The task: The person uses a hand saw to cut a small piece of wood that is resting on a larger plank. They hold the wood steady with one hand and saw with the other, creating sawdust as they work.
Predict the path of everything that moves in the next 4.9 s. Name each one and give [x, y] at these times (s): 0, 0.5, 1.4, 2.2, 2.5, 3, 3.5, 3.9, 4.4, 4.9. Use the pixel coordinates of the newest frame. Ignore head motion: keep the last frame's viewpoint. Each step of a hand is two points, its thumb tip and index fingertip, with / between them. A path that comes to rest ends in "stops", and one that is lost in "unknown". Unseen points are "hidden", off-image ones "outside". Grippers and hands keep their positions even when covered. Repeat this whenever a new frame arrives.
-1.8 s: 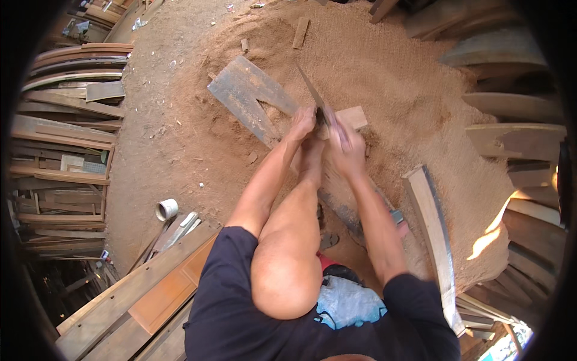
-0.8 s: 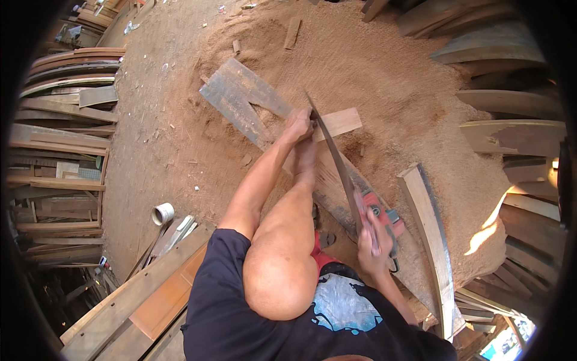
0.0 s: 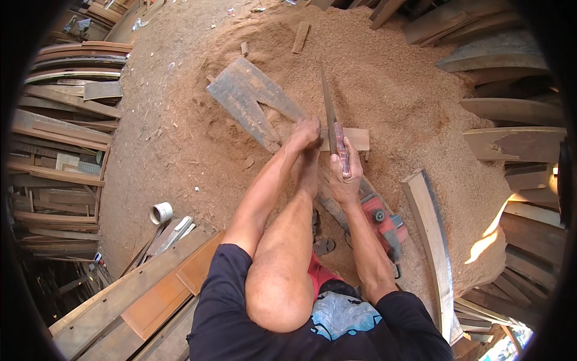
hand saw with reddish handle: [332, 125] [329, 126] [348, 167] [343, 171] [341, 170] [347, 177] [338, 167] [339, 178] [346, 189] [344, 192]
small pale wood block: [347, 139] [343, 139] [339, 127] [338, 126] [337, 123] [345, 131] [341, 127] stops
right hand: [333, 155]/[346, 140] [336, 166]/[351, 147] [357, 225]/[370, 204] [355, 233]/[366, 214] [355, 225]/[365, 206] [356, 237]/[365, 218] [346, 215]/[355, 197] [350, 218]/[358, 200] [358, 240]/[366, 221] [359, 249]/[365, 229]

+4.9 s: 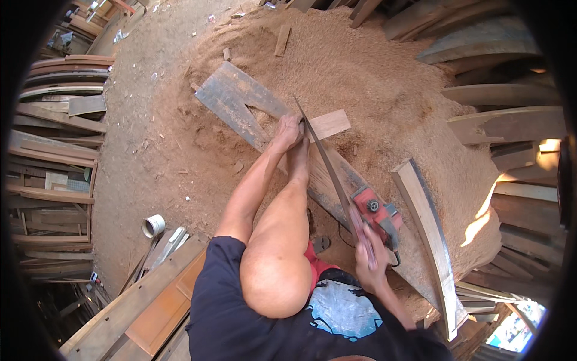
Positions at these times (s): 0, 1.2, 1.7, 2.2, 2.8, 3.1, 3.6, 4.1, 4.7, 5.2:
hand saw with reddish handle: [338, 185] [333, 172] [319, 137] [309, 109] [309, 113] [335, 176] [321, 143] [313, 115] [310, 116] [310, 111]
right hand: [358, 239]/[362, 219] [354, 216]/[352, 197] [336, 175]/[336, 158] [319, 116]/[322, 107] [326, 145]/[328, 132] [352, 225]/[355, 209] [334, 177]/[337, 161] [319, 136]/[323, 124] [323, 141]/[325, 128] [324, 138]/[326, 125]

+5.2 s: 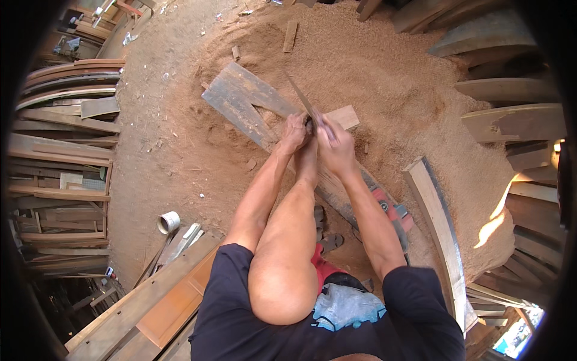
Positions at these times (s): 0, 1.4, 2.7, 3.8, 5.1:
hand saw with reddish handle: [310, 110] [347, 186] [313, 111] [342, 183] [337, 164]
right hand: [326, 138]/[328, 124] [376, 249]/[380, 228] [325, 131]/[328, 117] [365, 246]/[368, 228] [355, 207]/[358, 191]

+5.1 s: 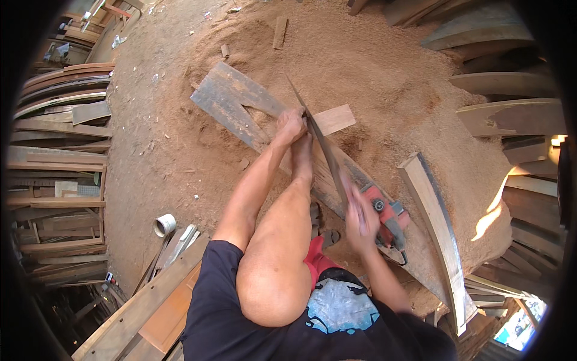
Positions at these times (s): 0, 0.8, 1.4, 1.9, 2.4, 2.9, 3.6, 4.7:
hand saw with reddish handle: [332, 162] [309, 114] [330, 160] [342, 192] [339, 189] [309, 113] [337, 175] [311, 120]
left hand: [304, 118]/[304, 114] [300, 117]/[300, 111] [303, 117]/[303, 114] [300, 119]/[299, 116] [297, 116]/[297, 110] [302, 112]/[301, 107] [294, 115]/[294, 110] [299, 87]/[297, 84]
right hand: [351, 206]/[354, 190] [321, 133]/[324, 119] [351, 209]/[355, 192] [360, 250]/[366, 235] [361, 250]/[368, 235] [319, 136]/[325, 121] [351, 215]/[352, 199] [317, 140]/[320, 124]

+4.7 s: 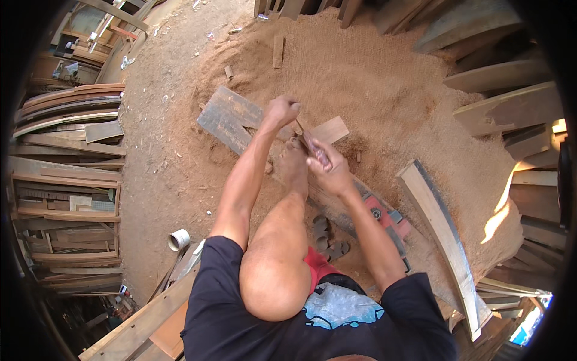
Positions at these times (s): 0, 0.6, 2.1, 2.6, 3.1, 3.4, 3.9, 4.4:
hand saw with reddish handle: [307, 139] [333, 180] [326, 167] [345, 208] [343, 201] [324, 159] [338, 196] [346, 212]
left hand: [298, 107]/[296, 104] [322, 137]/[318, 124] [319, 134]/[321, 126] stops
right hand: [314, 158]/[316, 143] [349, 221]/[355, 199] [340, 200]/[347, 183] [369, 264]/[372, 249] [357, 242]/[361, 225] [332, 181]/[335, 165] [353, 237]/[358, 222] [367, 266]/[371, 252]

